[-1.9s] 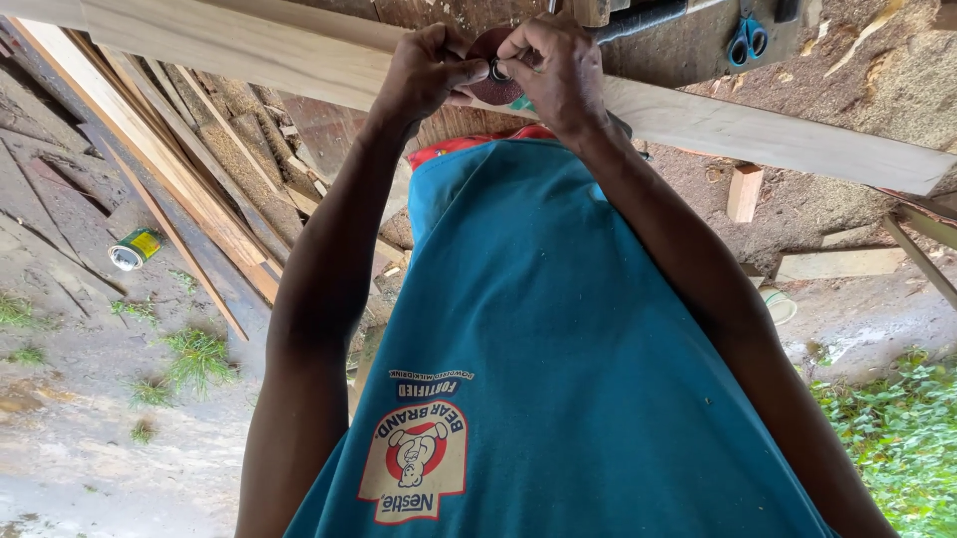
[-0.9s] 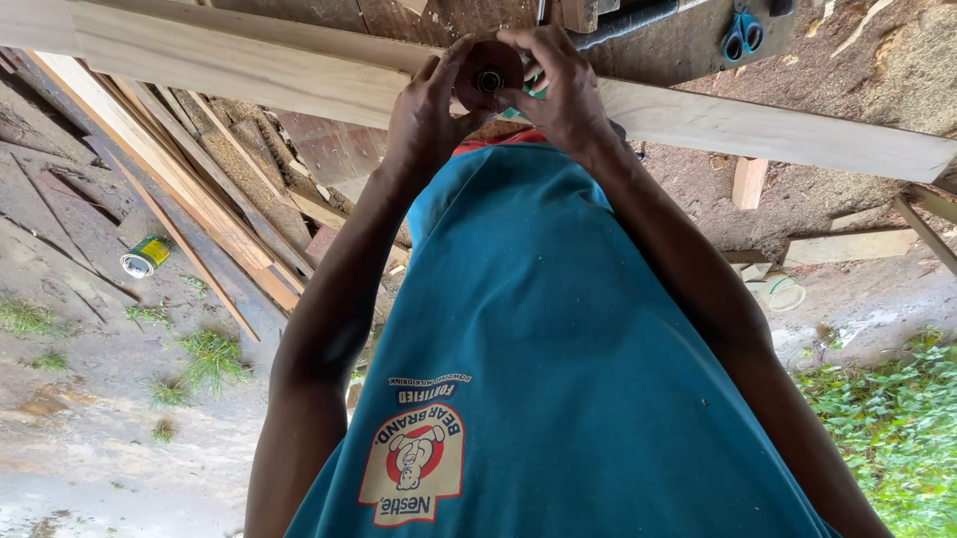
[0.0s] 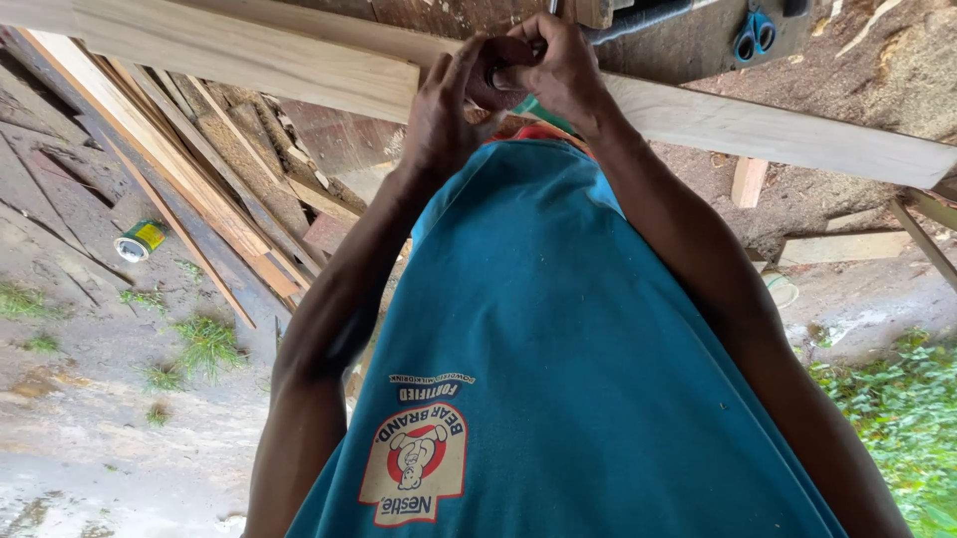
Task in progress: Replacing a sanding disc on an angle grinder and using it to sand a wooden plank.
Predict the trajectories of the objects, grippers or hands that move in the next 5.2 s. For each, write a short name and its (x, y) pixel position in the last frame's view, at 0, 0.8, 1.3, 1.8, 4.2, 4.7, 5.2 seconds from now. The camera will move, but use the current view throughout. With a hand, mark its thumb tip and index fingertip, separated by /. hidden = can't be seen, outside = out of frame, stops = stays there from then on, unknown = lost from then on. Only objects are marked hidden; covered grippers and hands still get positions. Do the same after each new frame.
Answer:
green angle grinder: (538, 109) (555, 95) (577, 122) (561, 267) (911, 485) outside (752, 314)
maroon sanding disc: (496, 72) (495, 75) (504, 87) (541, 167) hidden hidden (725, 184)
metal lock nut: (495, 76) (498, 79) hidden hidden hidden hidden (730, 176)
left hand: (502, 109)/(477, 36) (489, 71)/(476, 44) (500, 79)/(496, 53) (557, 162)/(568, 114) unknown
right hand: (494, 80)/(507, 46) (523, 132)/(542, 54) (548, 146)/(569, 93) (523, 139)/(500, 114) (736, 408)/(777, 347) (842, 318)/(844, 232) (757, 220)/(723, 189)

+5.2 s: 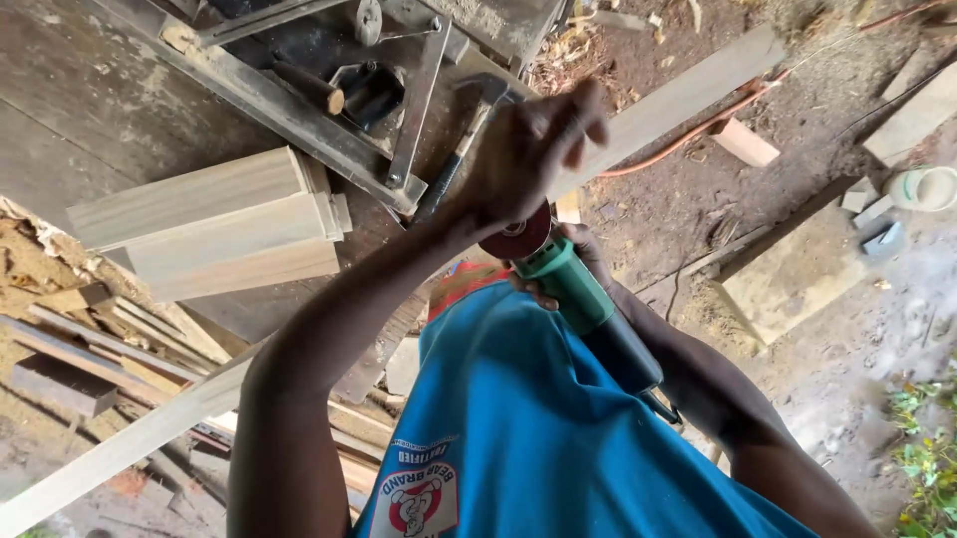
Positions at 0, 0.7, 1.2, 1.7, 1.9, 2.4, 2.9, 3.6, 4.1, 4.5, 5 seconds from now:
green angle grinder: (580, 299) (538, 287) (494, 318) (525, 292) (584, 291) (585, 286) (558, 290) (576, 292) (558, 276) (510, 279) (506, 326)
maroon sanding disc: (516, 232) (435, 269) (419, 340) (434, 320) (462, 288) (514, 227) (459, 263) (465, 248) (469, 236) (439, 287) (430, 337)
left hand: (588, 96)/(606, 147) (382, 196)/(423, 241) (408, 259)/(438, 308) (355, 280)/(379, 262) (509, 246)/(488, 234) (527, 117)/(545, 168) (417, 189)/(445, 228) (536, 240)/(528, 226) (397, 169)/(448, 200) (455, 232)/(445, 257) (427, 242)/(446, 301)
right hand: (566, 230)/(521, 234) (496, 288)/(495, 233) (489, 361)/(478, 300) (515, 337)/(501, 252) (539, 260)/(536, 219) (567, 229)/(516, 224) (516, 287)/(509, 207) (533, 247)/(518, 248) (526, 244)/(512, 220) (511, 319)/(509, 261) (508, 361)/(498, 306)

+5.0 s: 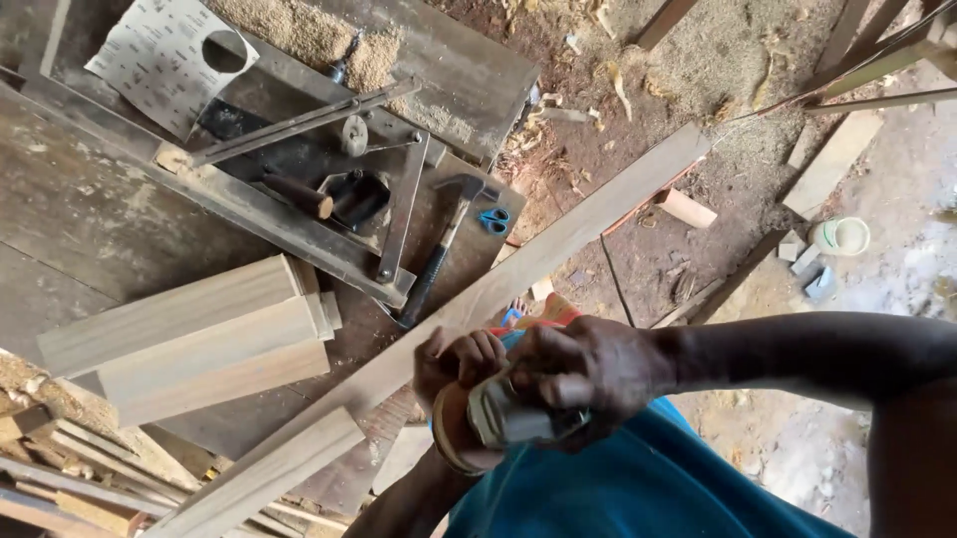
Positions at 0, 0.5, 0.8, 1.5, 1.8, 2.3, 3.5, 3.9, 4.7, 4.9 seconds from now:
green angle grinder: (531, 411) (565, 340) (589, 346) (578, 342) (548, 373) (524, 443) (545, 342) (570, 323) (560, 323) (549, 336)
maroon sanding disc: (453, 429) (473, 336) (513, 303) (487, 301) (470, 396) (437, 479) (462, 366) (495, 267) (479, 275) (463, 307)
left hand: (441, 334)/(465, 390) (401, 286)/(456, 309) (496, 236)/(512, 243) (427, 236)/(467, 275) (464, 299)/(499, 327) (439, 329)/(484, 352) (390, 322)/(462, 347) (489, 184)/(486, 219) (410, 220)/(458, 253) (388, 242)/(436, 275)
right hand: (544, 448)/(528, 394) (524, 382)/(533, 313) (550, 310)/(536, 270) (546, 315)/(543, 283) (561, 401)/(538, 336) (525, 435)/(540, 435) (552, 398)/(535, 304) (534, 262)/(529, 263) (528, 264)/(501, 288) (513, 311)/(495, 284)

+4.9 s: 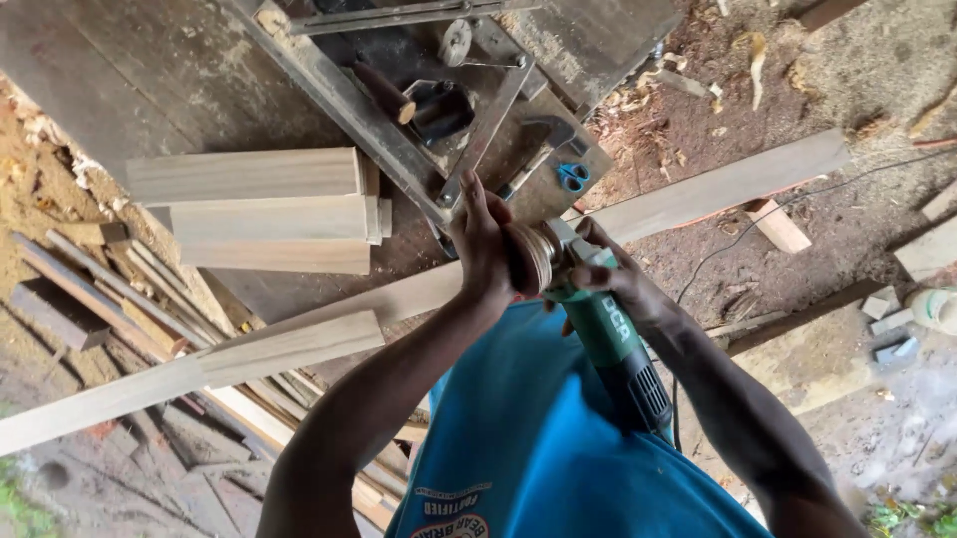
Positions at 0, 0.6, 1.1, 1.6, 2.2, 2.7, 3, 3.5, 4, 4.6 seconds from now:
green angle grinder: (601, 317) (536, 363) (548, 372) (645, 305) (655, 338) (624, 336) (560, 334) (432, 286) stops
maroon sanding disc: (523, 260) (476, 363) (481, 408) (543, 358) (598, 261) (577, 261) (486, 287) (405, 288) (392, 291) (395, 291)
metal lock nut: hidden hidden hidden hidden hidden (568, 266) (487, 287) (400, 289) (392, 293) (389, 292)
left hand: (469, 170)/(506, 219) (492, 247)/(499, 316) (473, 290)/(502, 362) (501, 335)/(538, 346) (647, 185)/(614, 223) (592, 330)/(569, 204) (529, 314)/(472, 233) (432, 297)/(383, 264) (418, 305)/(373, 271) (413, 310)/(377, 273)
right hand: (573, 280)/(562, 246) (587, 409)/(591, 353) (593, 412)/(602, 393) (621, 414)/(628, 309) (638, 274)/(597, 287) (612, 279)/(557, 291) (536, 279)/(510, 282) (462, 303)/(453, 271) (451, 303)/(442, 267) (388, 303)/(391, 282)

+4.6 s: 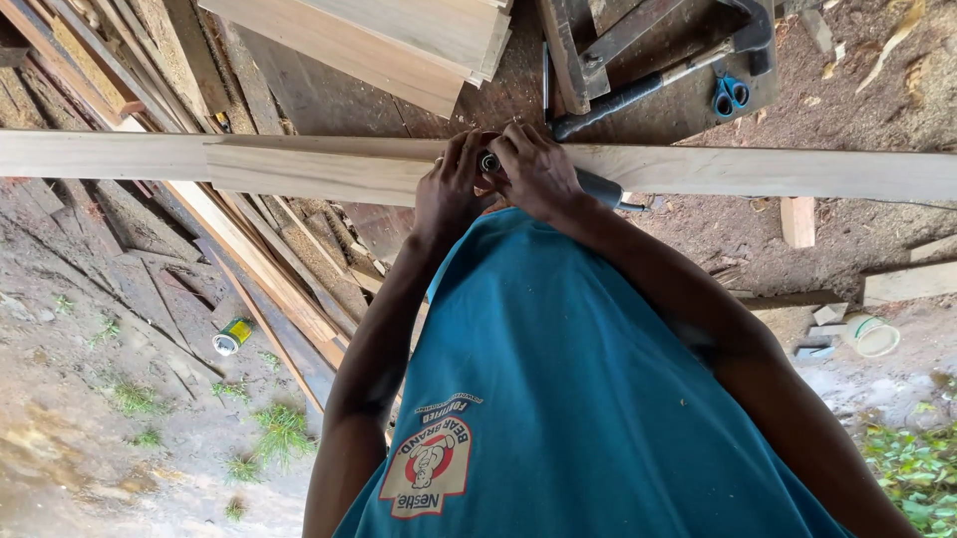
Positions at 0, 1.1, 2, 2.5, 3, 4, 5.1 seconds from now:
maroon sanding disc: (487, 160) (427, 148) (524, 89) (548, 130) (543, 175) (533, 135) (554, 161)
metal lock nut: (489, 161) (616, 162) hidden hidden (616, 160) stops
blue-handled scissors: (727, 93) (727, 93) (727, 93) (727, 93) (727, 93) (716, 103) (598, 203)
left hand: (495, 189)/(479, 132) (416, 169)/(425, 136) (539, 121)/(500, 57) (528, 126)/(518, 128) (520, 174)/(517, 160) (518, 138)/(499, 123) (533, 171)/(524, 146)
right hand: (480, 174)/(496, 150) (608, 174)/(617, 155) (557, 88)/(545, 75) (571, 123)/(566, 117) (556, 162)/(561, 144) (728, 110)/(735, 86) (588, 256)/(625, 204)

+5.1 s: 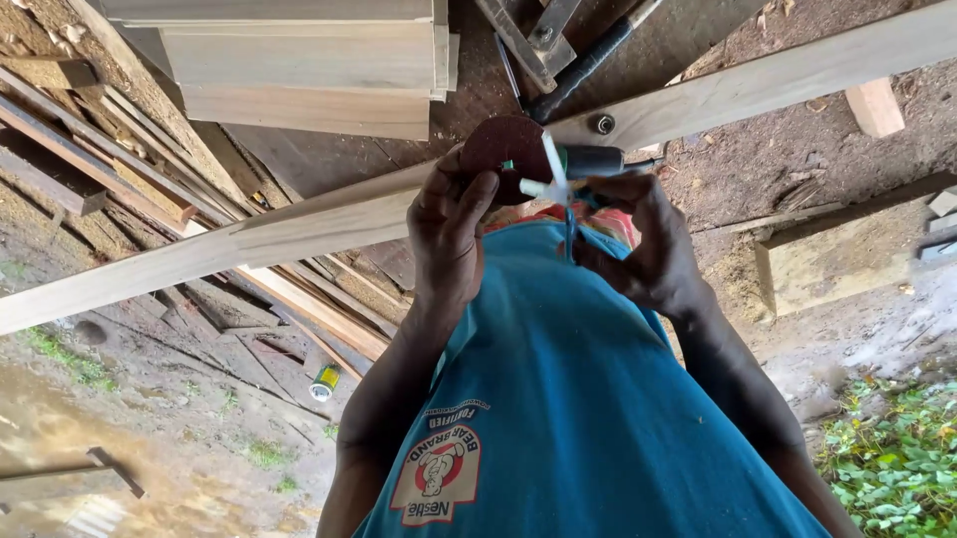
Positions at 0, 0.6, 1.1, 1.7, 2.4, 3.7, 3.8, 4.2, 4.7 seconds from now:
maroon sanding disc: (507, 161) (490, 162) (520, 198) (512, 209) (497, 159) (506, 174) stops
blue-handled scissors: (561, 191) (551, 222) (603, 143) (548, 163) (522, 188) (528, 200) (528, 198) (528, 203) (527, 207)
left hand: (487, 179)/(472, 156) (474, 179)/(455, 163) (498, 207)/(506, 208) (494, 223)/(501, 222) (489, 191)/(492, 182) (495, 198)/(496, 198) (497, 201)/(498, 198) stops
right hand: (572, 247)/(593, 182) (539, 266)/(570, 194) (585, 193)/(583, 139) (538, 207)/(552, 148) (529, 205)/(544, 170) (547, 227)/(555, 191) (541, 220)/(550, 189) (538, 221)/(548, 193) (536, 221)/(545, 203)

